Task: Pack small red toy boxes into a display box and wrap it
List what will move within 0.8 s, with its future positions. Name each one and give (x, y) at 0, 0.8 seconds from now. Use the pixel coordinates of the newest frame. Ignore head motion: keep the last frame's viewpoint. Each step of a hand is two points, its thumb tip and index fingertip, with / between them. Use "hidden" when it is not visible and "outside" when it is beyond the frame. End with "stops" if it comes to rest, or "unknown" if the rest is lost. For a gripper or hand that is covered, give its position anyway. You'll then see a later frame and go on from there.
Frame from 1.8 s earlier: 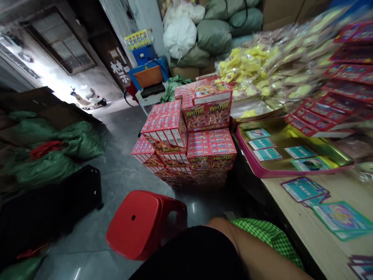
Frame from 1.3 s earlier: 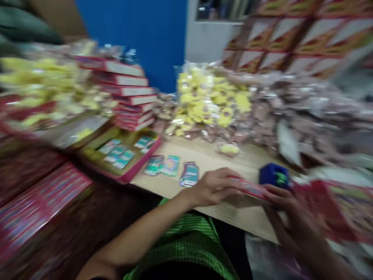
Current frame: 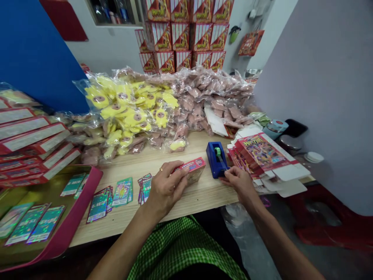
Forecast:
right hand: (224, 170)/(227, 174) (218, 179)/(215, 182)

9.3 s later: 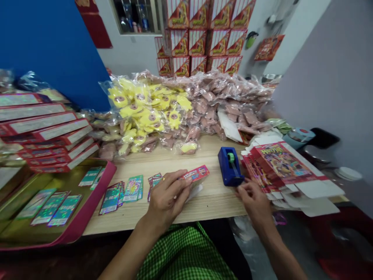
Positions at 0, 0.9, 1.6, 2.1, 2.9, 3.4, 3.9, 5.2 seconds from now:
small red toy box: (195, 179) (196, 177) (199, 200) (209, 206) (195, 188) (198, 195) (206, 184) (200, 188)
bagged yellow and brown toy: (189, 147) (189, 147) (189, 147) (191, 147) (205, 178) (208, 183) hidden hidden
left hand: (188, 187)/(193, 182) (189, 186)/(197, 178) (173, 184)/(176, 184) (204, 229)/(205, 196) (200, 200)/(183, 170) (204, 207)/(186, 174) (220, 195)/(191, 167) (126, 204)/(138, 195)
right hand: (239, 186)/(240, 193) (193, 182)/(204, 158) (208, 157)/(207, 154) (198, 144)/(202, 144) (223, 176)/(220, 182) (217, 184)/(213, 178) (212, 166)/(213, 163) (163, 200)/(160, 202)

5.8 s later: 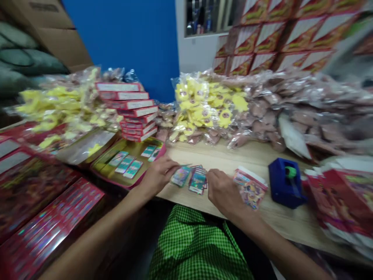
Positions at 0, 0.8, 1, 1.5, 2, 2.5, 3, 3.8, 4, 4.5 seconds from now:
small red toy box: (249, 187) (245, 200) (243, 192) (236, 187) (237, 192) (235, 193) (241, 190) (250, 185) (258, 185) (260, 185)
teal picture trading cards: (198, 182) (280, 164) (277, 167) hidden hidden hidden hidden hidden hidden hidden
left hand: (178, 169)/(179, 173) (244, 177)/(240, 177) (239, 175)/(238, 178) (226, 175)/(223, 169) (219, 177)/(222, 171) (220, 181)/(220, 171) (232, 186)/(226, 171) (239, 190)/(250, 186) (247, 189)/(256, 187) (250, 190)/(259, 190)
right hand: (209, 181)/(204, 183) (295, 164)/(286, 160) (291, 169)/(279, 166) (259, 189)/(247, 176) (261, 193)/(265, 175) (260, 196)/(253, 187) (265, 197)/(258, 187) (292, 194)/(286, 188) (293, 192)/(291, 193) unknown

